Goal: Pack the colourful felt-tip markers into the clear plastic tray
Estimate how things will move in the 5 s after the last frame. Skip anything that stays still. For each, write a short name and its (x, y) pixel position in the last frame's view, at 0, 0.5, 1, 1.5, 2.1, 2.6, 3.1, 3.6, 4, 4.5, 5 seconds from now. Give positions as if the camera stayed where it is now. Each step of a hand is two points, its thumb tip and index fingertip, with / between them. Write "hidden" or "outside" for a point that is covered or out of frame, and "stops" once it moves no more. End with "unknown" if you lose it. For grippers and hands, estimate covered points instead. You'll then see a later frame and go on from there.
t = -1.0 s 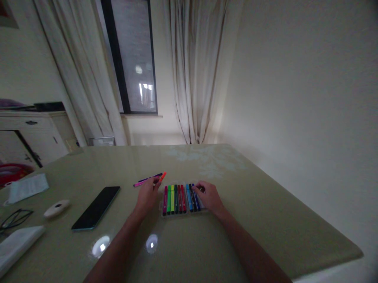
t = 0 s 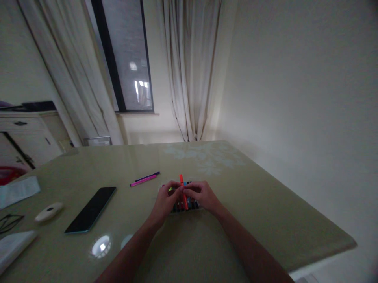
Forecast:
orange marker: (184, 192) (186, 190) (195, 192) stops
pink marker: (144, 181) (144, 181) (144, 181) (144, 181) (151, 180) (182, 187) (185, 191) (200, 192) stops
dark purple marker: (148, 176) (148, 176) (148, 176) (148, 176) (148, 176) (148, 176) (148, 176) (148, 176) (148, 176) (150, 179) (191, 179)
left hand: (185, 187)/(183, 188) (185, 187)/(185, 188) (193, 209)/(197, 196) (180, 191)/(184, 186) (151, 180)/(152, 182) (185, 186)/(183, 188) (185, 186)/(185, 186) (198, 215)/(204, 201) (200, 212)/(203, 199) (144, 185)/(145, 184) (186, 190)/(187, 188)
right hand: (183, 191)/(181, 191) (186, 186)/(184, 188) (197, 189)/(197, 190) (198, 188)/(197, 190) (196, 185)/(195, 187) (183, 191)/(183, 189) (185, 190)/(184, 188) (199, 190)/(201, 190) (200, 191)/(200, 192) (198, 184)/(198, 187) (189, 179)/(188, 182)

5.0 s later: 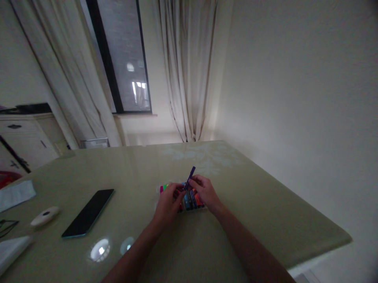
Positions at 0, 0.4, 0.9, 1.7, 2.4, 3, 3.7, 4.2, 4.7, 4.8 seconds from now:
clear plastic marker case: (184, 200) (182, 195) (182, 196) (183, 196) (180, 188) (183, 185) (181, 187) (183, 187) (187, 186) (189, 186)
orange marker: (197, 198) (197, 198) (197, 198) (197, 198) (190, 184) hidden hidden hidden hidden hidden
pink marker: (200, 200) (200, 200) (200, 200) (200, 200) (192, 183) hidden hidden hidden hidden hidden
dark purple marker: (189, 179) (203, 189) (201, 192) (202, 193) (193, 182) hidden hidden hidden hidden hidden
magenta marker: (161, 189) (161, 189) (161, 189) (161, 189) (173, 176) hidden hidden hidden hidden hidden
bright green and yellow markers: (166, 187) (166, 187) (166, 187) (172, 181) (177, 176) hidden hidden hidden hidden hidden
light and dark blue markers: (190, 200) (190, 200) (190, 200) (190, 200) (187, 188) hidden hidden hidden hidden hidden
left hand: (184, 191)/(185, 188) (198, 217)/(205, 202) (201, 220)/(206, 202) (182, 194)/(181, 191) (174, 182)/(169, 173) (182, 195)/(185, 184) (184, 192)/(184, 182) (185, 196)/(186, 182) unknown
right hand: (188, 180)/(187, 182) (202, 186)/(203, 189) (202, 186)/(203, 189) (201, 189)/(203, 188) (194, 178)/(192, 179) (183, 191)/(175, 183) (186, 186)/(183, 174) (195, 181)/(189, 173) (181, 196)/(181, 183) (180, 196)/(182, 184)

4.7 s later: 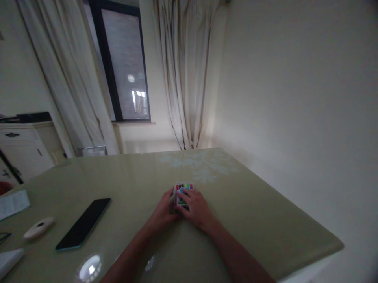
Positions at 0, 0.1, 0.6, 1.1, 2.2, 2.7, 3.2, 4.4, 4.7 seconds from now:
clear plastic marker case: (184, 194) (186, 193) (217, 180) (219, 182) (219, 182) (189, 192) (181, 203) (186, 198) (182, 200)
right hand: (178, 204)/(178, 191) (177, 205)/(179, 192) (214, 186)/(213, 180) (187, 202)/(185, 203) (218, 179)/(221, 175) (191, 193)/(191, 187) (183, 206)/(179, 194) (197, 190)/(192, 187) (195, 187)/(194, 179)

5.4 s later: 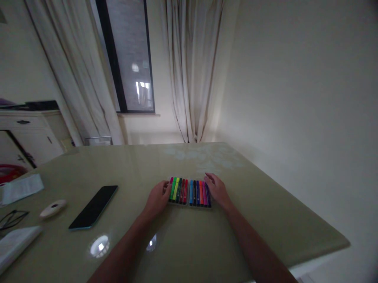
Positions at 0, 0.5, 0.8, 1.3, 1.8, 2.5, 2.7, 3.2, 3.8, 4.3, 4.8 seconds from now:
clear plastic marker case: (189, 193) (190, 194) (203, 199) stops
orange marker: (201, 193) (203, 196) (208, 196) (219, 197) stops
pink marker: (204, 194) (207, 199) (212, 198) (222, 197) stops
dark purple marker: (208, 195) (210, 199) (216, 199) (226, 197) stops
magenta marker: (171, 186) (172, 187) (182, 199) (186, 201) (187, 200) (161, 188) (164, 187) (162, 192) stops
bright green and yellow markers: (175, 189) (177, 190) (187, 198) (192, 203) (192, 203) (192, 203) (192, 203) (193, 204) (196, 202) (188, 190) (158, 183)
red, brown and dark green markers: (183, 191) (184, 192) (197, 198) (201, 209) stops
light and dark blue markers: (194, 193) (196, 193) (205, 197) (215, 192) stops
left hand: (171, 184)/(171, 185) (173, 188)/(173, 184) (183, 198)/(183, 186) (192, 220)/(190, 190) unknown
right hand: (205, 178)/(203, 174) (204, 184)/(201, 181) (209, 184)/(203, 179) (190, 189)/(185, 188) (187, 184)/(186, 184) (188, 184)/(188, 189) (187, 185)/(187, 189) (186, 184)/(188, 187) (194, 174)/(199, 184) (194, 174)/(191, 183) (193, 182)/(193, 188)

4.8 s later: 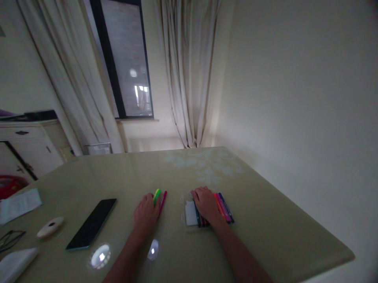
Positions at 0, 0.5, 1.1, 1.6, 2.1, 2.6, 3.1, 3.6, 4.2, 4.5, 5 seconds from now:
clear plastic marker case: (206, 210) (206, 210) (204, 211) (204, 210) (205, 210) (205, 210) (202, 206) (198, 201) (201, 201) stops
red, brown and dark green markers: (200, 219) (200, 219) (201, 220) (202, 206) (180, 201) (152, 196) (149, 204) stops
light and dark blue markers: (212, 213) (212, 213) (212, 213) (212, 213) (212, 213) (212, 213) (212, 213) (206, 215) (212, 208) (191, 203) (163, 197)
black marker: hidden hidden hidden hidden hidden hidden hidden hidden (210, 202) (191, 196) (166, 189)
left hand: (157, 198)/(156, 199) (151, 195)/(150, 197) (197, 233)/(192, 212) (196, 232)/(191, 211) (175, 209)/(178, 199) (152, 198)/(151, 198) (193, 227)/(192, 210) (191, 219)/(190, 206) (192, 218)/(189, 201) (193, 213)/(193, 193) (162, 196)/(160, 190)
right hand: (193, 191)/(193, 197) (190, 193)/(193, 197) (189, 190)/(192, 197) (207, 181)/(207, 192) (193, 191)/(189, 196) (202, 189)/(202, 194) (196, 188)/(199, 191) (192, 184)/(197, 188) (218, 172)/(215, 184) (197, 182)/(193, 192) (207, 181)/(207, 184)

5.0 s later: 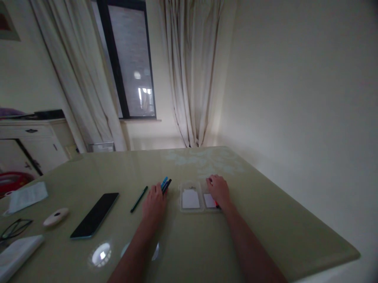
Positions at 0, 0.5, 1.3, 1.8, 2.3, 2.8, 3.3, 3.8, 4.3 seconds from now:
orange marker: (216, 204) (216, 204) (216, 204) (218, 204) (213, 193) (200, 202) (198, 201) (187, 186) (168, 192)
pink marker: (220, 199) (220, 199) (220, 199) (220, 206) (215, 198) (203, 207) (195, 196) (189, 188) hidden
dark purple marker: (223, 198) (223, 198) (223, 198) (224, 208) (214, 202) (203, 212) (195, 200) (190, 191) hidden
light and dark blue markers: (165, 184) (166, 192) stops
black marker: (168, 185) (174, 188) (166, 193) (166, 193) (174, 187) (156, 186) (147, 196) stops
left hand: (164, 191)/(162, 185) (180, 201)/(178, 190) (190, 212)/(189, 202) (190, 211)/(189, 202) (176, 195)/(179, 193) (152, 191)/(153, 192) (196, 209)/(199, 198) (181, 200)/(187, 193) (164, 194)/(160, 188)
right hand: (208, 178)/(208, 181) (209, 182)/(209, 183) (208, 181)/(210, 184) (206, 179)/(210, 187) (224, 166)/(223, 181) (208, 172)/(208, 187) (207, 176)/(205, 192) (196, 177)/(192, 181) (192, 185)/(192, 183)

